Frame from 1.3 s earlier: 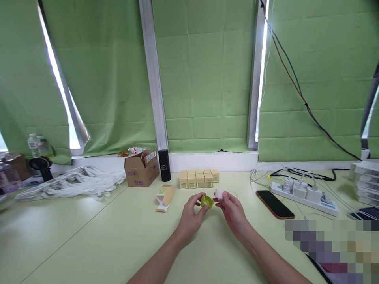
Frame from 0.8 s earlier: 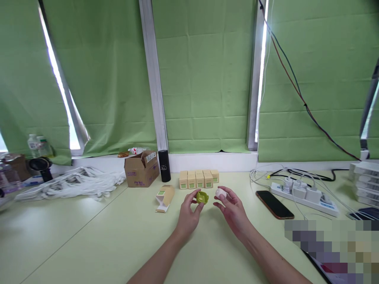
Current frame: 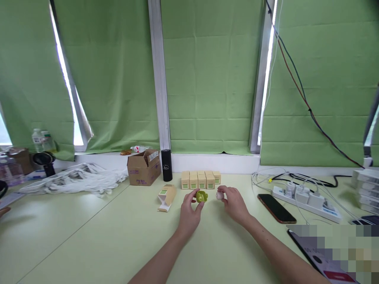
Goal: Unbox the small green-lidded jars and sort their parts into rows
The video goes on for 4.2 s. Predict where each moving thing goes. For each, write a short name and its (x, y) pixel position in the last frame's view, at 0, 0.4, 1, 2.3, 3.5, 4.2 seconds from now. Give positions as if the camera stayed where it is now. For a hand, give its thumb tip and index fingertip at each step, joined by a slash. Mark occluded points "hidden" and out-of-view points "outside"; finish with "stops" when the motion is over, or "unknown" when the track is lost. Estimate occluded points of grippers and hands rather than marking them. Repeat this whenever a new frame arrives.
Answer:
green jar lid: (201, 196) (202, 197) (206, 196) (214, 203) (212, 205) (211, 204)
left hand: (201, 201)/(199, 190) (202, 202)/(200, 190) (207, 200)/(203, 194) (206, 203)/(209, 198) (207, 205)/(207, 205) (209, 205)/(207, 195)
right hand: (226, 199)/(218, 192) (226, 205)/(217, 196) (211, 210)/(211, 195) (213, 208)/(214, 198) (213, 211)/(210, 199) (212, 209)/(205, 196)

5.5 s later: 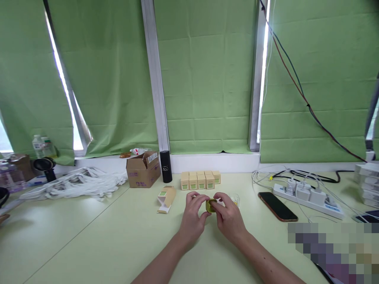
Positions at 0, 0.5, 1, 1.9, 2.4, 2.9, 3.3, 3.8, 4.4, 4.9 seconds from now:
green jar lid: (210, 206) (211, 207) (211, 205) (206, 200) (196, 193) (191, 191) (192, 191) (189, 189) (191, 199) (190, 201)
small yellow lid loop: hidden hidden hidden (208, 203) (216, 196) (208, 200) (203, 203) stops
left hand: (206, 212)/(211, 202) (206, 212)/(211, 202) (205, 210)/(210, 200) (201, 206)/(203, 195) (194, 199)/(191, 187) (191, 194)/(189, 193) (190, 190)/(192, 197) (189, 190)/(188, 196) (190, 201)/(192, 207) (187, 204)/(189, 207)
right hand: (220, 207)/(209, 205) (220, 204)/(214, 209) (219, 204)/(215, 211) (216, 205)/(212, 212) (220, 196)/(217, 198) (208, 203)/(205, 205) (210, 223)/(206, 226) (206, 231)/(202, 234) stops

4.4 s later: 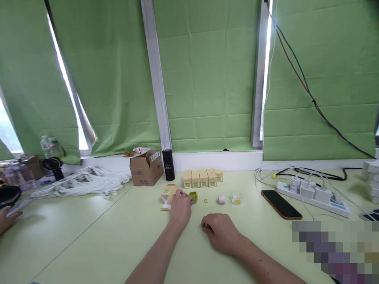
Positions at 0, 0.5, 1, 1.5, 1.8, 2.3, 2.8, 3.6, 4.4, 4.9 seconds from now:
small tan carton with green label: (219, 175) (219, 175) (219, 175) (219, 175) (219, 175) (219, 175) (219, 175) (220, 176) (222, 178) (218, 213)
left hand: (192, 199)/(194, 205) (189, 202)/(192, 205) (189, 203)/(191, 201) (189, 205)/(190, 200) (188, 204)/(190, 201) (189, 203)/(191, 200) (195, 201)/(200, 199) (211, 216)/(213, 224) (207, 210)/(211, 210) (206, 223)/(214, 203)
right hand: (209, 228)/(204, 231) (208, 229)/(204, 231) (208, 227)/(204, 230) (209, 214)/(206, 212) (209, 214)/(204, 209) (209, 213)/(202, 208) (224, 183)/(219, 180) (221, 177)/(221, 171) (224, 178)/(226, 171) (225, 218)/(223, 202)

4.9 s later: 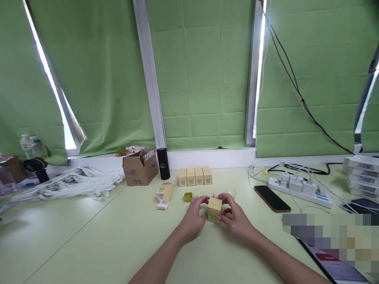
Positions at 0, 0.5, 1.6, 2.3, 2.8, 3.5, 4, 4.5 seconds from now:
left hand: (202, 220)/(210, 201) (198, 214)/(203, 202) (216, 216)/(209, 201) (210, 209)/(216, 203) (209, 209)/(218, 204) (212, 213)/(218, 205) (213, 215)/(217, 202) (215, 215)/(217, 202)
right hand: (221, 215)/(219, 200) (228, 207)/(226, 201) (229, 204)/(226, 196) (225, 211)/(222, 197) (224, 214)/(220, 197) (226, 215)/(221, 199) (231, 206)/(229, 193) (230, 199)/(232, 190)

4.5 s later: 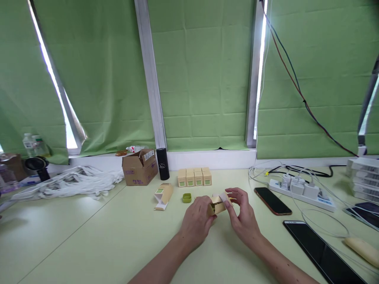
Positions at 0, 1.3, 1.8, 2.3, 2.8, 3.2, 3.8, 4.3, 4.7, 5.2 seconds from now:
small tan carton with green label: (216, 206) (214, 206) (215, 207) (214, 203) (203, 193) (198, 189) (199, 194) (202, 191) (208, 190) (208, 192)
clear jar with green lid: hidden (214, 206) (218, 204) (221, 202) (226, 203) (219, 219) (216, 224) stops
left hand: (212, 217)/(214, 203) (212, 216)/(213, 193) (211, 215)/(220, 200) (209, 210)/(215, 194) (201, 199)/(196, 183) (192, 190)/(194, 187) (195, 194)/(200, 192) (193, 192)/(198, 187) (204, 202)/(200, 187) (205, 202)/(202, 188)
right hand: (228, 201)/(230, 192) (229, 208)/(221, 205) (221, 208)/(222, 213) (230, 197)/(228, 200) (233, 194)/(233, 198) (220, 206)/(221, 212) (218, 205)/(216, 204) (205, 194)/(204, 194) (212, 192)/(211, 192) (211, 196)/(211, 192)

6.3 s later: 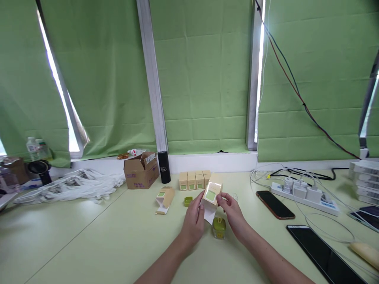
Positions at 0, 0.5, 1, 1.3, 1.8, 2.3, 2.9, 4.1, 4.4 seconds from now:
small tan carton with green label: (212, 195) (212, 196) (215, 198) (214, 198) (210, 202) (185, 181) (174, 198) (172, 195) (172, 194)
left hand: (206, 206)/(205, 192) (211, 207)/(203, 191) (201, 198)/(203, 194) (204, 199)/(202, 196) (193, 204)/(201, 205) (178, 188)/(174, 184) (170, 196)/(168, 196) (172, 200)/(168, 194) (172, 198)/(166, 191)
right hand: (217, 195)/(215, 196) (215, 196)/(209, 203) (218, 196)/(214, 199) (215, 197)/(211, 199) (224, 202)/(222, 193) (223, 197)/(223, 194) stops

